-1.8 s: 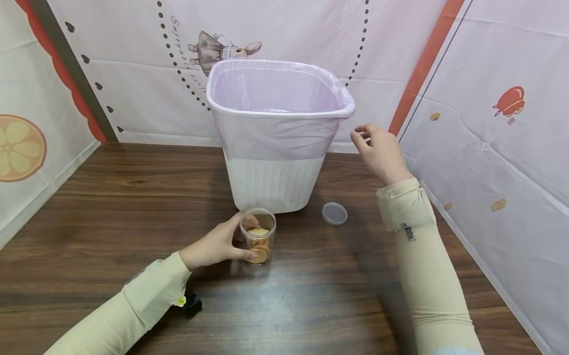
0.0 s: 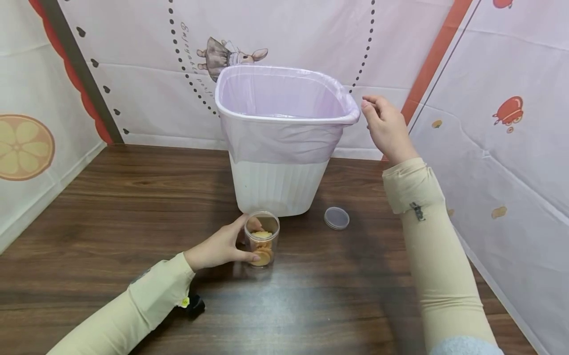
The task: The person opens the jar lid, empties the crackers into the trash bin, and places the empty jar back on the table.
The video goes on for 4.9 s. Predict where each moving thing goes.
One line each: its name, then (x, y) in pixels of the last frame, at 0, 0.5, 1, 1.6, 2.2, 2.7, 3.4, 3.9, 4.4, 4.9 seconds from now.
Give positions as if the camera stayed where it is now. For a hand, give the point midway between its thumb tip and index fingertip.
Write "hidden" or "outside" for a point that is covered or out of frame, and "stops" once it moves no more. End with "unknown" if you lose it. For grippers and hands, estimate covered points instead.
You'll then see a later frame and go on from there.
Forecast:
clear plastic jar: (262, 239) (262, 239) (264, 237) (247, 251) (246, 249) (245, 249) (248, 253) (251, 253) (257, 241) (258, 241)
bunch of round crackers: (261, 248) (261, 249) (264, 247) (245, 261) (244, 258) (243, 259) (247, 262) (250, 262) (256, 249) (257, 250)
left hand: (258, 243) (258, 244) (259, 242) (243, 255) (240, 253) (241, 253) (244, 256) (247, 255) (254, 245) (255, 245)
right hand: (361, 97) (355, 92) (348, 93) (333, 103) (331, 106) (330, 112) (335, 114) (337, 116) (337, 106) (337, 108)

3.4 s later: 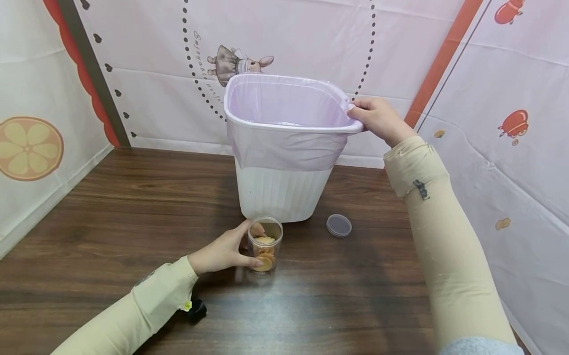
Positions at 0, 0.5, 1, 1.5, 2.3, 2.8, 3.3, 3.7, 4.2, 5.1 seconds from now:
clear plastic jar: (265, 245) (268, 244) (273, 233) (274, 232) (273, 227) (271, 222) (269, 220) (266, 216) (260, 208) (247, 195)
bunch of round crackers: (264, 253) (267, 253) (272, 241) (273, 242) (272, 236) (270, 233) (268, 231) (264, 226) (259, 219) (248, 208)
left hand: (261, 248) (264, 247) (269, 237) (271, 237) (270, 229) (269, 225) (267, 223) (263, 219) (257, 211) (245, 198)

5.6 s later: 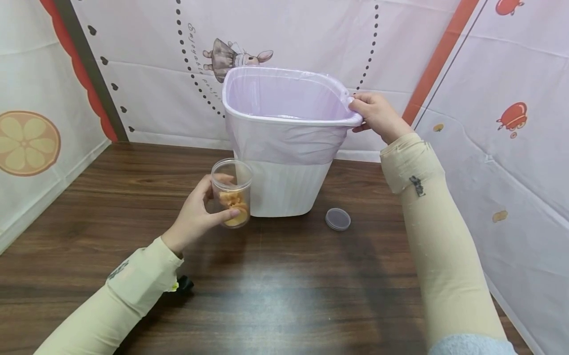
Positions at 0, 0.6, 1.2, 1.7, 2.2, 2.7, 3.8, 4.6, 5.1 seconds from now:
clear plastic jar: (232, 193) (222, 185) (216, 179) (210, 174) (206, 165) (203, 155) (199, 132) (197, 120) (196, 114)
bunch of round crackers: (234, 206) (225, 197) (219, 191) (214, 187) (209, 178) (205, 169) (199, 146) (194, 136) (192, 131)
left hand: (230, 195) (221, 186) (213, 180) (209, 175) (204, 165) (201, 158) (196, 133) (193, 119) (192, 115)

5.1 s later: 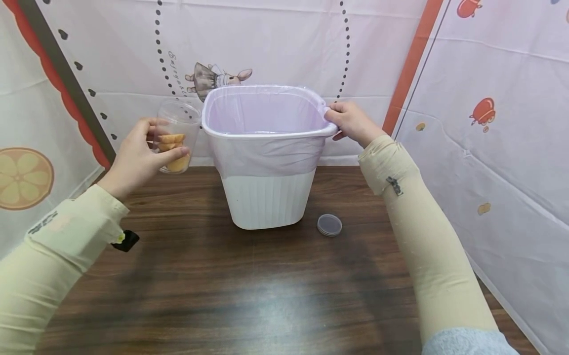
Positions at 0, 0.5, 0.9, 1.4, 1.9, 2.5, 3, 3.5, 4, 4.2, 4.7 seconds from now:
clear plastic jar: (177, 135) (176, 130) (176, 124) (175, 117) (174, 110) (175, 102) (178, 98) (182, 95) (186, 94) (187, 93) (195, 91)
bunch of round crackers: (174, 151) (171, 145) (168, 138) (164, 131) (162, 119) (167, 107) (170, 102) (173, 100) (190, 103) (191, 103) (197, 104)
left hand: (173, 136) (172, 128) (172, 122) (171, 114) (169, 106) (172, 99) (171, 94) (173, 91) (174, 92) (176, 90) (183, 92)

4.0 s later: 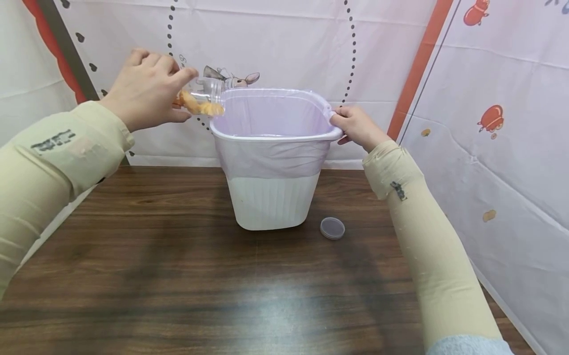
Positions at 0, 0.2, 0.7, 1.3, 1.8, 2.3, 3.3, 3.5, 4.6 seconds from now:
clear plastic jar: (196, 96) (197, 95) (205, 94) (214, 93) (216, 94) (218, 96) (209, 92) (207, 95) (207, 98)
bunch of round crackers: (199, 105) (201, 105) (206, 105) (213, 107) (214, 108) (216, 110) hidden hidden hidden
left hand: (185, 94) (187, 92) (193, 94) (200, 94) (201, 94) (204, 88) (198, 90) (196, 93) (197, 97)

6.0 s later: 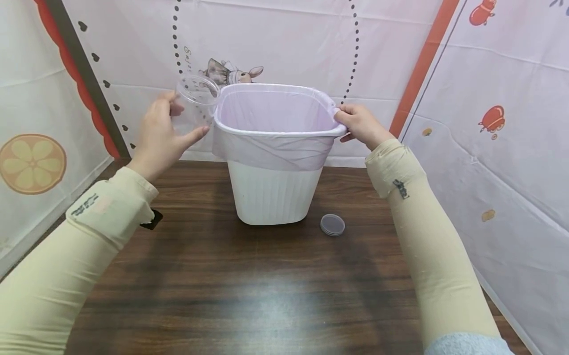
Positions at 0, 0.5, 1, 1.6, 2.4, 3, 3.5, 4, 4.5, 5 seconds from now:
clear plastic jar: (194, 106) (192, 119) (193, 135) (196, 156) (202, 176) (212, 193) (221, 200) (234, 214) (248, 228) (257, 241)
left hand: (189, 110) (190, 122) (191, 136) (193, 159) (199, 179) (211, 194) (220, 202) (232, 218) (245, 232) (254, 243)

